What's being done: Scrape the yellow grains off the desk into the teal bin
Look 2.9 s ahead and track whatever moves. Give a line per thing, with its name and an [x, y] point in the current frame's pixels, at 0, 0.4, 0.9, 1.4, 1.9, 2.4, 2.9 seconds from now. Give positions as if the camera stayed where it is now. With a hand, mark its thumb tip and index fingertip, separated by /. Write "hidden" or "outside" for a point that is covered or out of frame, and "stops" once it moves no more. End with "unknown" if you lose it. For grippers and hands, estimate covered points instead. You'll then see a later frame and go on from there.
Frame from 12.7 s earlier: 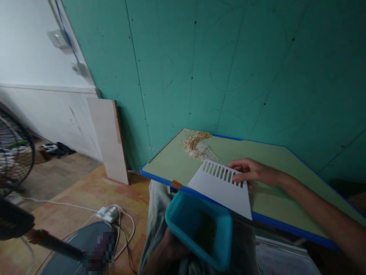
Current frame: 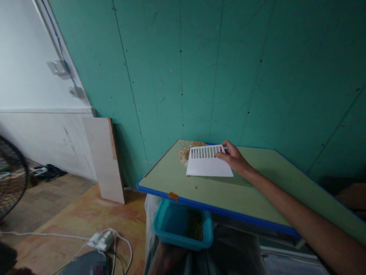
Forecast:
white slotted plastic scraper: [209, 161] [207, 163] [206, 164] [205, 163] [199, 166] [195, 179] [193, 182]
right hand: [215, 154]/[220, 150] [214, 155]/[219, 151] [213, 156]/[218, 151] [212, 156]/[218, 151] [208, 160]/[213, 154] [206, 174]/[211, 167] [206, 180]/[210, 174]

